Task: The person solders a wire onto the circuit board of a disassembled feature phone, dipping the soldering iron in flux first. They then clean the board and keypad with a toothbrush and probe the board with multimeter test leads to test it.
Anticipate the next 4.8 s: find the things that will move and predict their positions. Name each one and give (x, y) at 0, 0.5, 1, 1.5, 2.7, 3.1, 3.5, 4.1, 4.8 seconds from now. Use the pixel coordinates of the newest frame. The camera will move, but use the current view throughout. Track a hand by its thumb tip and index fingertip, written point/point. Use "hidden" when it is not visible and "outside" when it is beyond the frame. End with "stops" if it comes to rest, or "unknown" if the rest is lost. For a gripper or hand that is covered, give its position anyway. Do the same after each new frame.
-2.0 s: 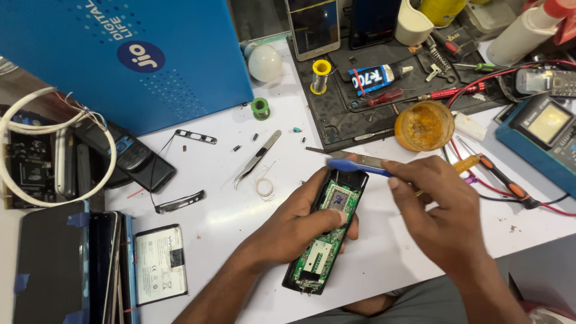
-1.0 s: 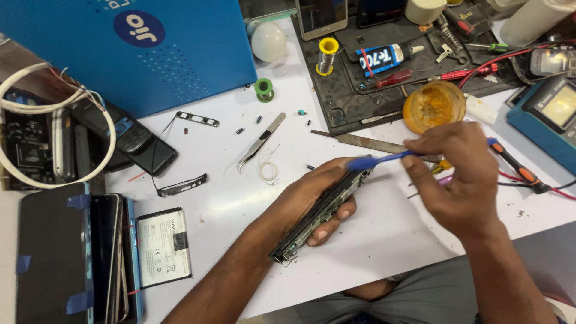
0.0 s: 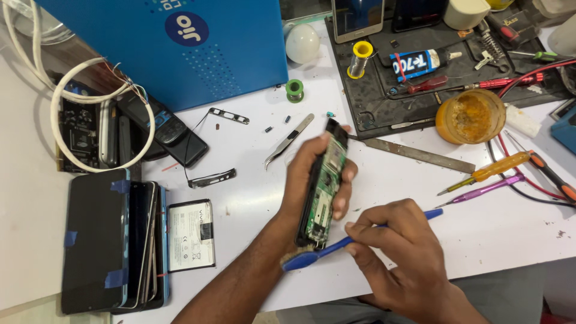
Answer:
opened black handset with green circuit board: (324, 186) (303, 165) (308, 172) (328, 178) (348, 214) (351, 215) (361, 209) (362, 207) (378, 196)
blue toothbrush: (360, 238) (370, 237) (411, 226) (401, 227) (449, 177) (452, 184) (456, 182) (467, 176) (472, 185)
left hand: (324, 137)/(351, 131) (271, 124)/(308, 115) (275, 131)/(315, 128) (308, 130)/(347, 147) (359, 160)/(375, 189) (364, 165)/(378, 188) (391, 204)/(387, 173) (393, 208)/(385, 180) (390, 211)/(390, 179)
right hand: (353, 236)/(360, 227) (358, 239)/(366, 227) (398, 226)/(409, 219) (391, 228)/(401, 217) (439, 181)/(452, 174) (441, 187)/(453, 178) (446, 182)/(457, 174) (453, 176)/(465, 165) (471, 187)/(480, 183)

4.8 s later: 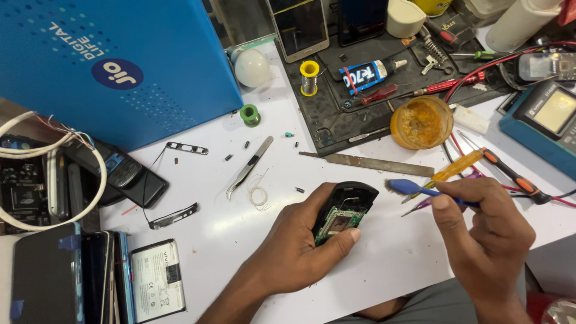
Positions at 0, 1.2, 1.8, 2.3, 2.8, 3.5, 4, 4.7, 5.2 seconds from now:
opened black handset with green circuit board: (340, 219) (320, 237) (315, 236) (310, 225) (287, 197) (284, 202) (273, 175) (265, 184) (270, 179)
blue toothbrush: (434, 193) (421, 181) (388, 205) (344, 256) (443, 225) (415, 207) (383, 195) (360, 197) (360, 198)
purple precision screwdriver: (427, 202) (427, 202) (427, 202) (427, 202) (427, 202) (427, 202) (427, 202) (455, 194) (451, 220)
left hand: (353, 235)/(352, 198) (321, 199)/(357, 186) (318, 190)/(348, 180) (306, 177)/(334, 177) (267, 165)/(302, 166) (288, 164)/(292, 169) (280, 179)/(282, 169) (248, 168)/(272, 195) (255, 168)/(276, 180)
right hand: (433, 196)/(441, 190) (403, 187)/(415, 176) (370, 215)/(379, 203) (341, 255)/(348, 246) (429, 231)/(425, 213) (412, 214)/(411, 205) (384, 211)/(390, 202) (356, 210)/(366, 198) (354, 210)/(365, 200)

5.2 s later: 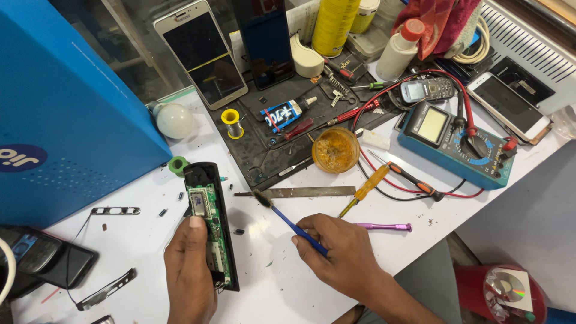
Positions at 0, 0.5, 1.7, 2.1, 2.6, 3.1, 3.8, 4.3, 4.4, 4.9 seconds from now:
opened black handset with green circuit board: (213, 227) (214, 224) (217, 224) (219, 221) (235, 217) (253, 234) (251, 260) (261, 272) stops
blue toothbrush: (297, 229) (299, 234) (298, 232) (300, 234) (295, 257) (299, 265) stops
red multimeter test probe: (469, 115) (469, 115) (469, 115) (469, 115) (469, 115) (466, 100) (418, 205) (364, 322) (368, 322) outside
black multimeter test probe: (460, 108) (460, 108) (460, 108) (460, 108) (460, 108) hidden hidden (387, 295) (371, 292) (337, 298)
left hand: (196, 219)/(220, 226) (203, 220)/(221, 220) (206, 220)/(223, 219) (215, 230)/(225, 218) (235, 237)/(238, 223) (248, 249)/(240, 227) (249, 278)/(233, 258) (262, 290)/(231, 270) (264, 293)/(233, 272) outside/(308, 298)
right hand: (295, 240)/(304, 228) (297, 242)/(305, 230) (297, 242)/(304, 230) (299, 243)/(306, 230) (314, 238)/(315, 228) (459, 110)/(484, 110) (518, 183)/(494, 180) (381, 305)/(361, 285) (367, 301)/(346, 283) (388, 311)/(354, 271)

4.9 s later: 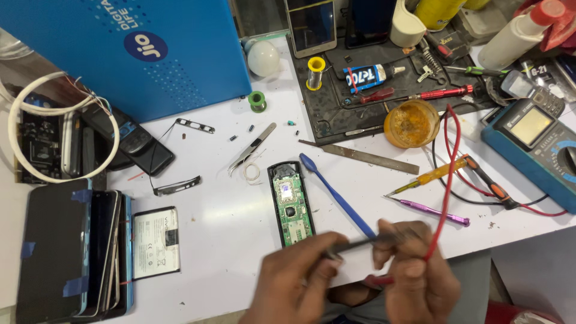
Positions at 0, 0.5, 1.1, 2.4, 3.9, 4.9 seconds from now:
red multimeter test probe: (396, 277) (383, 266) (387, 237) (335, 161) stops
black multimeter test probe: (364, 242) (238, 188) (277, 146) (262, 149) (273, 148) (276, 150)
left hand: (330, 258)/(336, 236) (233, 210)/(251, 226) (284, 173)/(286, 166) (280, 165)/(275, 160) (289, 164)/(285, 160) (291, 166)/(287, 162)
right hand: (413, 265)/(386, 228) (393, 246)/(382, 209) (357, 222)/(361, 194) (319, 166)/(317, 163) (323, 163)/(321, 167) (320, 167)/(320, 168)

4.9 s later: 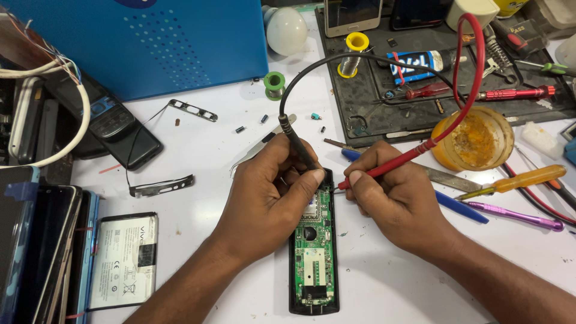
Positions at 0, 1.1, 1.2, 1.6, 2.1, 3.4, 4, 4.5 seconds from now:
red multimeter test probe: (389, 167) (385, 166) (385, 166) (386, 166) (388, 167) (384, 182) (379, 205) (371, 210)
black multimeter test probe: (300, 148) (306, 153) (306, 153) (306, 152) (303, 152) (303, 161) (304, 167) (307, 177)
left hand: (317, 175)/(311, 169) (321, 179)/(315, 174) (320, 179)/(315, 173) (320, 179)/(317, 173) (319, 180)/(314, 174) (315, 198)/(313, 189) (310, 214)/(308, 203) (312, 224)/(312, 212)
right hand: (356, 178)/(354, 180) (355, 180)/(351, 180) (355, 180)/(351, 181) (355, 180)/(352, 182) (357, 178)/(354, 181) (355, 198)/(354, 203) (351, 226)/(352, 232) (342, 232)/(343, 236)

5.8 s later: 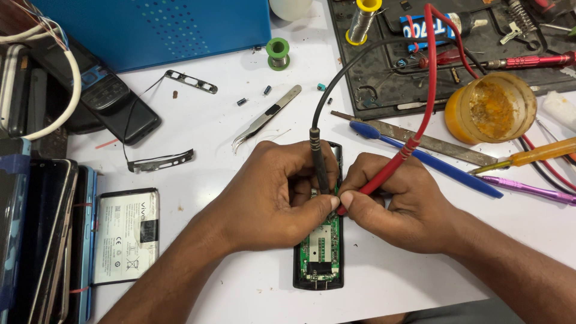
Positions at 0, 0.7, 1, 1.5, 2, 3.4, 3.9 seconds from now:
red multimeter test probe: (380, 178) (381, 177) (383, 173) (379, 190) (395, 156) (406, 143) (409, 141)
black multimeter test probe: (320, 167) (323, 168) (319, 165) (311, 166) (292, 125) (311, 117) (314, 120)
left hand: (329, 205)/(322, 199) (331, 203)/(325, 198) (330, 205)/(326, 195) (314, 214)/(314, 202) (305, 173)/(301, 162) (328, 152)/(321, 139) (331, 153)/(324, 141)
right hand: (351, 202)/(350, 204) (352, 202)/(352, 203) (355, 198)/(354, 200) (349, 215)/(347, 218) (361, 173)/(356, 175) (372, 151)/(367, 152) (375, 148)/(369, 152)

